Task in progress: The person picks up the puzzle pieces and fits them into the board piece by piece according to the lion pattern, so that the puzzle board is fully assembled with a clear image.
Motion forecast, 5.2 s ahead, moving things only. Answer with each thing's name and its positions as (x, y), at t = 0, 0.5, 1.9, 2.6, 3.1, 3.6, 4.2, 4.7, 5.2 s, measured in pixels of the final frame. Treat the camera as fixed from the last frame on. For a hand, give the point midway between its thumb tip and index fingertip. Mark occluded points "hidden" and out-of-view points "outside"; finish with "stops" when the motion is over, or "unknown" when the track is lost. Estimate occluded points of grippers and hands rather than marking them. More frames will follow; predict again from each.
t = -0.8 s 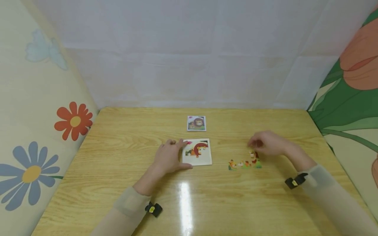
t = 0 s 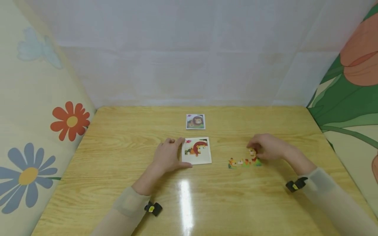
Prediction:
lion face puzzle piece: (253, 153) (251, 149) (207, 147) (201, 149) stops
right hand: (239, 150) (237, 148) (197, 148) (192, 151) (192, 152) (192, 152) (196, 148) (212, 145) (220, 159)

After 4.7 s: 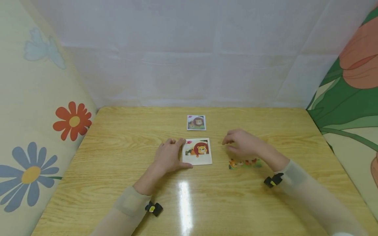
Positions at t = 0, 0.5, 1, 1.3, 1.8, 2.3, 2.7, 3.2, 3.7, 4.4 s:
orange and dark green puzzle piece: (232, 164) (232, 164) (232, 164) (232, 165) (228, 160) (217, 154) (201, 152) (193, 156) (190, 157) (189, 158)
right hand: (212, 146) (220, 160) (219, 165) (219, 165) (216, 161) (204, 155) (187, 153) (181, 156) (178, 158) (178, 158)

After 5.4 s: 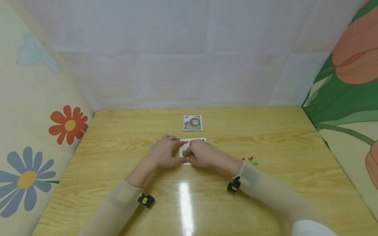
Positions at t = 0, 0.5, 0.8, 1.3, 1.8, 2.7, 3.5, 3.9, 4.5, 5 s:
orange, white and light green puzzle piece: (242, 161) (242, 161) (242, 161) (242, 161) (240, 162) (224, 153) (203, 153) (196, 157) (194, 157) (193, 158)
right hand: (175, 158) (198, 145) (217, 143) (227, 157) (227, 163) (210, 154) (189, 153) (184, 157) (182, 158) (181, 159)

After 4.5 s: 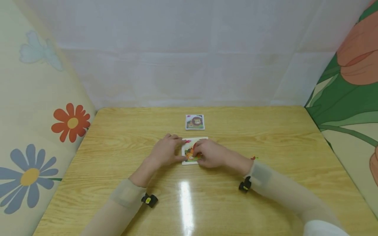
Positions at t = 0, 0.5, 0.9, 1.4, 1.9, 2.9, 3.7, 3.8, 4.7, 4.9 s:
right hand: (184, 157) (183, 158) (182, 157) (184, 158) (195, 146) (238, 137) (247, 149) (247, 151) (241, 160) (240, 160)

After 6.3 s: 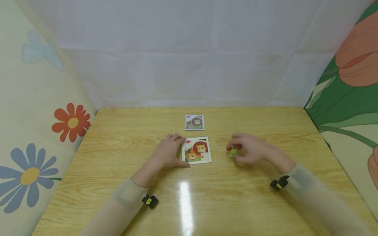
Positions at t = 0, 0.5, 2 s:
red and green puzzle piece: (232, 151) (214, 152) (205, 156)
right hand: (218, 153) (201, 154) (191, 156)

